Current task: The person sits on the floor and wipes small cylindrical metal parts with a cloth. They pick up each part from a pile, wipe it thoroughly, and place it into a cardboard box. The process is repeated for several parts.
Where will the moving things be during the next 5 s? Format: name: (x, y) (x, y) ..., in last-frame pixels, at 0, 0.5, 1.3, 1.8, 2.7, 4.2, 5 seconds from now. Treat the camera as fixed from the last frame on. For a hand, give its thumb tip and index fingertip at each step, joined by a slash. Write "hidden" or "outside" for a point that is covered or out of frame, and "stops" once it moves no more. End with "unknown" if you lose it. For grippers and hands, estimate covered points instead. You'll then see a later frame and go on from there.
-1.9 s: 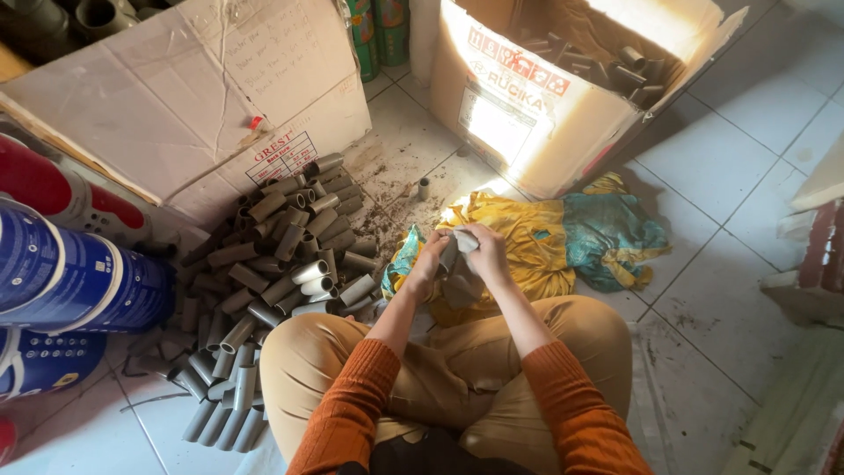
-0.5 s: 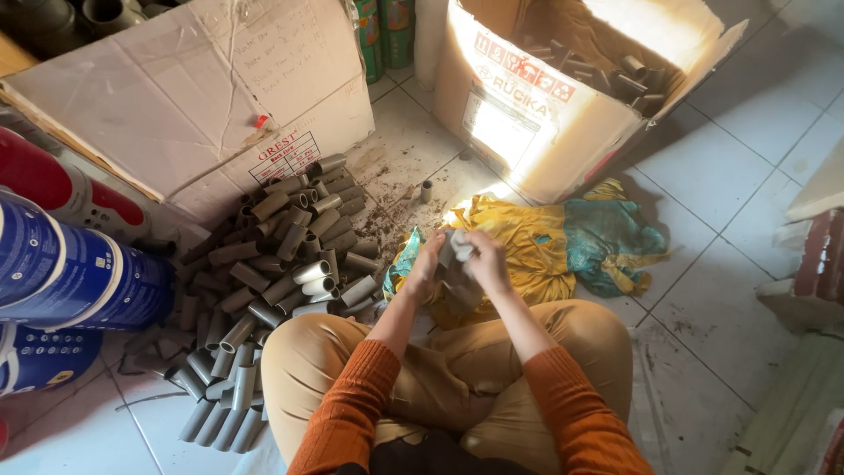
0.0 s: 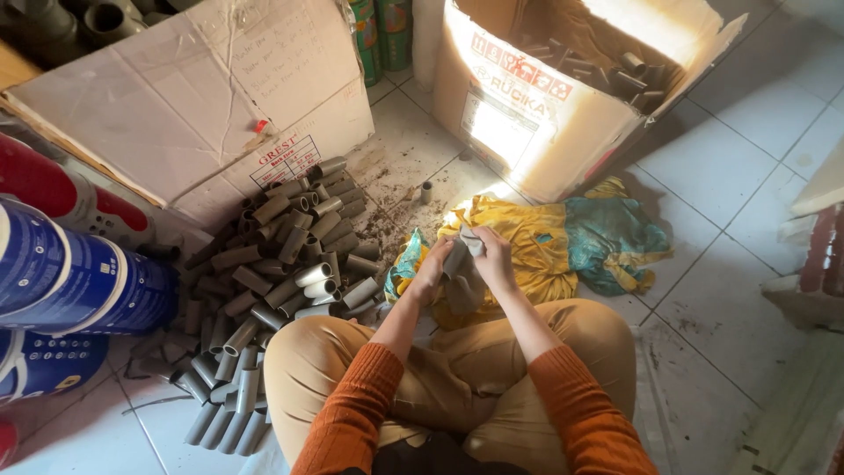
short grey pipe piece: (455, 257) (443, 255) (448, 261) (455, 254) (454, 252) (463, 259) (471, 229)
small grey wiping rag: (467, 270) (457, 261) (464, 264) (473, 264) (471, 258) (471, 240) (488, 248)
left hand: (455, 238)/(461, 235) (452, 230)/(462, 230) (458, 238)/(463, 239) (459, 233)/(466, 231) (451, 236)/(466, 243) (481, 282)/(486, 263) (465, 242)/(465, 222)
right hand: (474, 240)/(468, 234) (453, 263)/(457, 224) (463, 251)/(469, 240) (473, 237)/(476, 231) (462, 232)/(470, 228) (470, 236)/(478, 228) (515, 217)/(504, 217)

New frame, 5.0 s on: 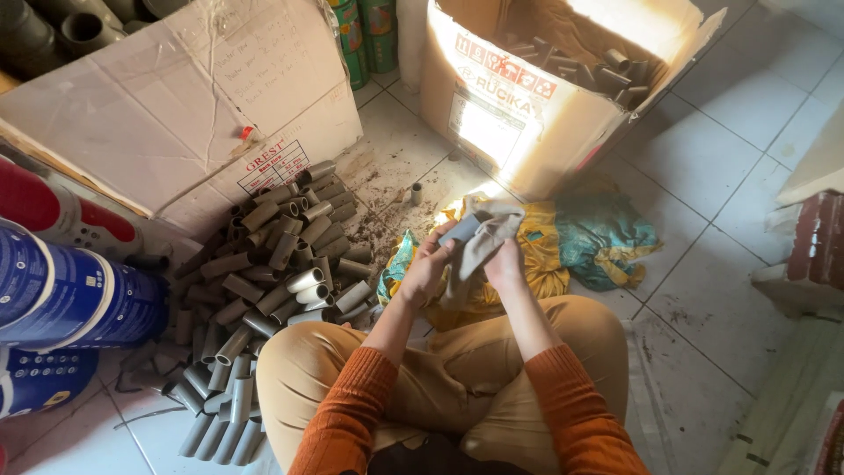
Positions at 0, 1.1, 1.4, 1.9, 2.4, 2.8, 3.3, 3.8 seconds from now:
short grey pipe piece: (462, 230) (448, 246) (474, 250) (447, 242) (454, 232) (473, 240) (467, 239) (469, 248)
small grey wiping rag: (481, 248) (459, 250) (482, 269) (455, 247) (479, 233) (492, 241) (498, 239) (481, 264)
left hand: (456, 243)/(456, 224) (466, 233)/(467, 252) (483, 264)/(466, 267) (441, 236)/(447, 220) (461, 244)/(466, 229) (484, 258)/(480, 231) (464, 253)/(471, 235) (479, 273)/(465, 265)
right hand: (507, 216)/(495, 216) (462, 248)/(461, 243) (492, 225)/(485, 233) (462, 245)/(455, 223) (480, 224)/(489, 216) (486, 210)/(488, 210) (521, 209)/(524, 208) (474, 241)/(469, 234)

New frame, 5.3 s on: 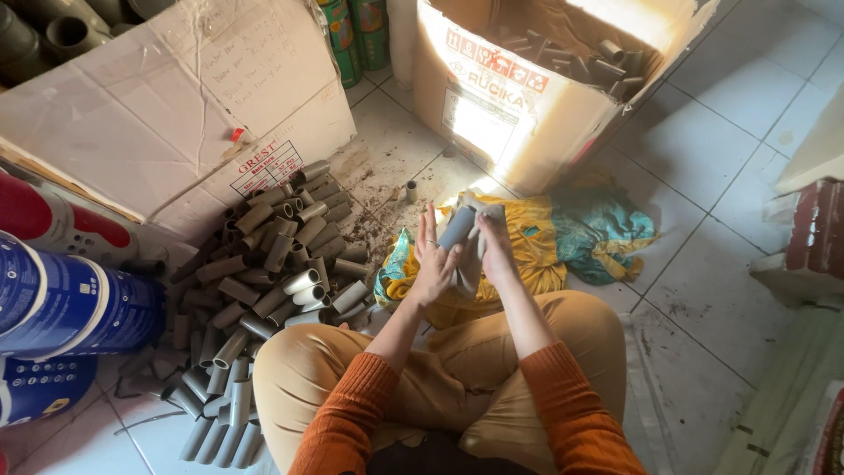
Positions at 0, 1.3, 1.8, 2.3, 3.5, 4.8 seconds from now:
short grey pipe piece: (456, 228) (463, 239) (456, 245) (468, 251) (403, 227) (419, 230)
small grey wiping rag: (475, 243) (497, 210) (443, 247) (479, 264) (426, 243) (448, 249)
left hand: (462, 246)/(462, 219) (459, 248)/(459, 241) (455, 254)/(456, 226) (469, 260)/(462, 261) (407, 221)/(405, 210) (438, 238)/(418, 208)
right hand: (473, 212)/(470, 217) (490, 209)/(496, 202) (449, 246)/(458, 239) (467, 224)/(464, 234) (434, 270)/(428, 255) (448, 252)/(443, 233)

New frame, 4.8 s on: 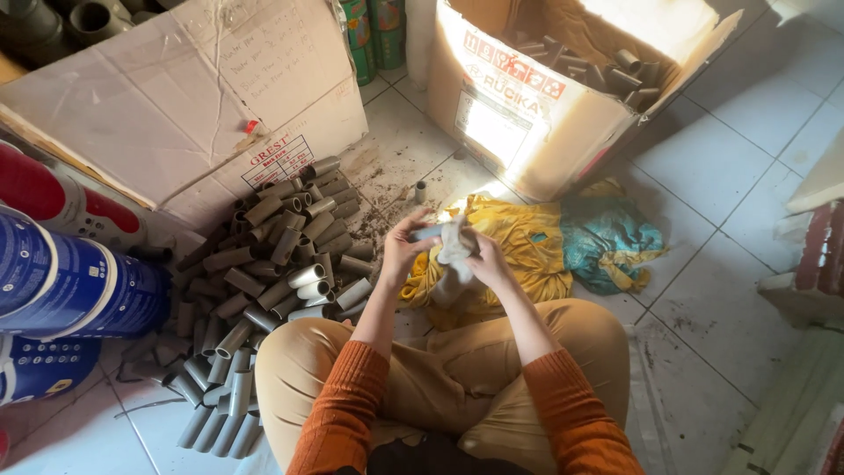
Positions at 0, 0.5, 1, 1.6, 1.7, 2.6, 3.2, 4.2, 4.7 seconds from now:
short grey pipe piece: (429, 232) (427, 233) (426, 231) (437, 229) (444, 233) (618, 63) hidden hidden hidden
small grey wiping rag: (455, 252) (445, 264) (453, 255) (493, 260) stops
short grey pipe piece: hidden hidden hidden hidden hidden hidden hidden (255, 211) (363, 224)
left hand: (448, 241)/(429, 210) (439, 229)/(426, 209) (432, 222)/(425, 217) (432, 218)/(429, 225) (438, 221)/(435, 228) (413, 237)/(419, 237) (357, 200)/(356, 199) (285, 215)/(279, 215) (362, 204)/(361, 209)
right hand: (457, 255)/(452, 236) (448, 263)/(445, 263) (450, 256)/(448, 243) (461, 239)/(465, 230) (458, 242)/(463, 235) (606, 79)/(616, 62) (463, 241)/(459, 226) (466, 246)/(461, 235) (414, 280)/(418, 273)

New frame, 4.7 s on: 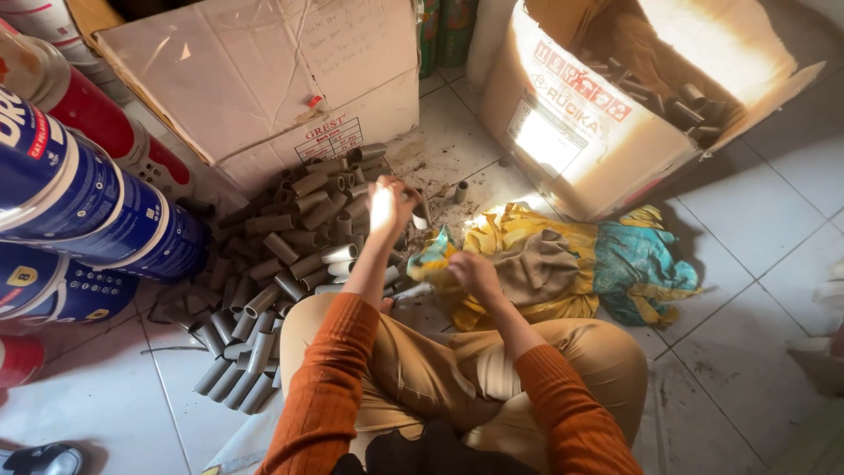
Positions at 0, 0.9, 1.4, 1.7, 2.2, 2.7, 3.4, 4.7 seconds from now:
short grey pipe piece: (411, 211) (445, 265) (447, 253) (444, 253) (445, 258) (445, 260) (441, 247) (441, 239)
left hand: (414, 192)/(413, 197) (447, 265)/(435, 264) (447, 258)/(447, 257) (446, 259)/(443, 253) (454, 270)/(452, 261) (447, 271)/(448, 265) (447, 256)/(451, 250) (429, 225)/(426, 231)
right hand: (449, 275)/(453, 269) (463, 266)/(459, 262) (459, 262)/(453, 256) (462, 267)/(450, 254) (462, 276)/(456, 265) (474, 254)/(475, 244) (458, 274)/(457, 278) (459, 265)/(457, 246)

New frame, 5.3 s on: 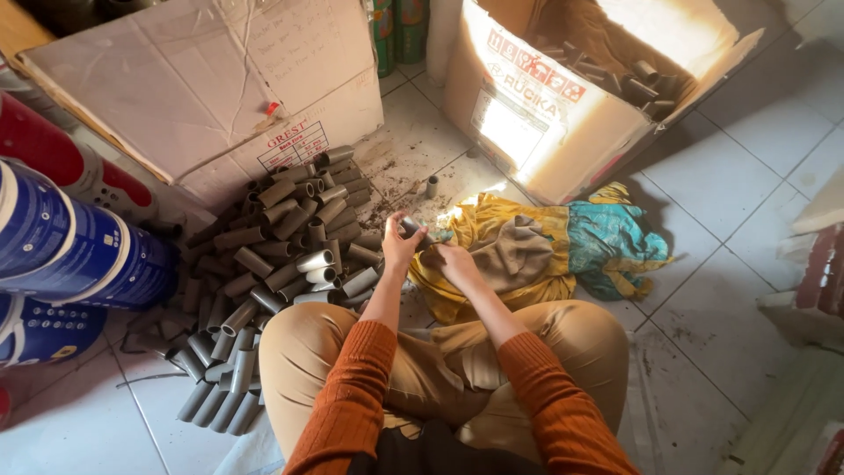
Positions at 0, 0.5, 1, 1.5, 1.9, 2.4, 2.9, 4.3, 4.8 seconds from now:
small grey wiping rag: (512, 255) (496, 257) (475, 264) (481, 267) (460, 253) (463, 256) (465, 263) (480, 240) (487, 250)
short grey pipe piece: (413, 231) (389, 208) (409, 211) (404, 219) (416, 224) (425, 220) (423, 237) (450, 231) (452, 236)
left hand: (425, 224)/(404, 211) (399, 216)/(382, 195) (422, 215)/(402, 197) (401, 212)/(385, 211) (424, 217)/(418, 216) (437, 223)/(423, 207) (439, 228)/(419, 213) (453, 242)/(454, 224) (456, 249)/(458, 228)
right hand: (429, 262)/(432, 256) (500, 237)/(512, 231) (458, 240)/(469, 221) (473, 234)/(476, 221) (447, 275)/(437, 260) (448, 278)/(436, 257) (446, 274)/(442, 272) (480, 244)/(484, 240) (491, 234)/(502, 226)

